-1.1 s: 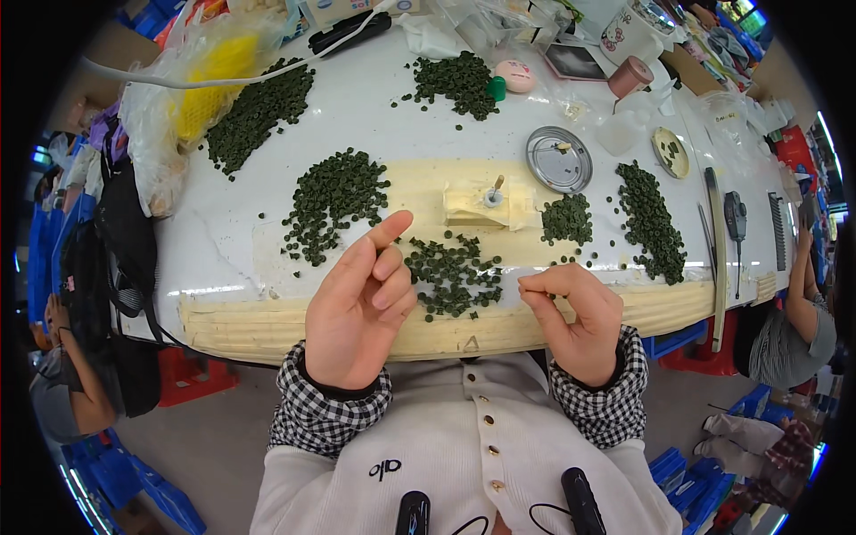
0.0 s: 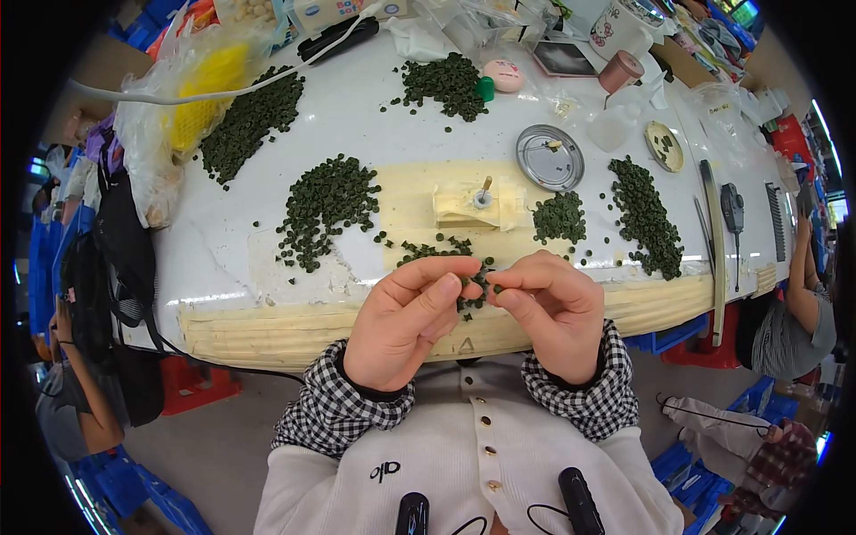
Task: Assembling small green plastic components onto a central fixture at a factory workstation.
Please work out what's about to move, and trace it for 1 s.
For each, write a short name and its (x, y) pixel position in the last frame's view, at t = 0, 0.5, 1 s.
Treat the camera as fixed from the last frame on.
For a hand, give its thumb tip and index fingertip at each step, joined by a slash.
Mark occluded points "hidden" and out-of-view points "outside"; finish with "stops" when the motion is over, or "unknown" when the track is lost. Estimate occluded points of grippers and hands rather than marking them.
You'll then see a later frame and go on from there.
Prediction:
left hand: (445, 279)/(469, 264) (462, 301)/(465, 273) (471, 304)/(469, 280)

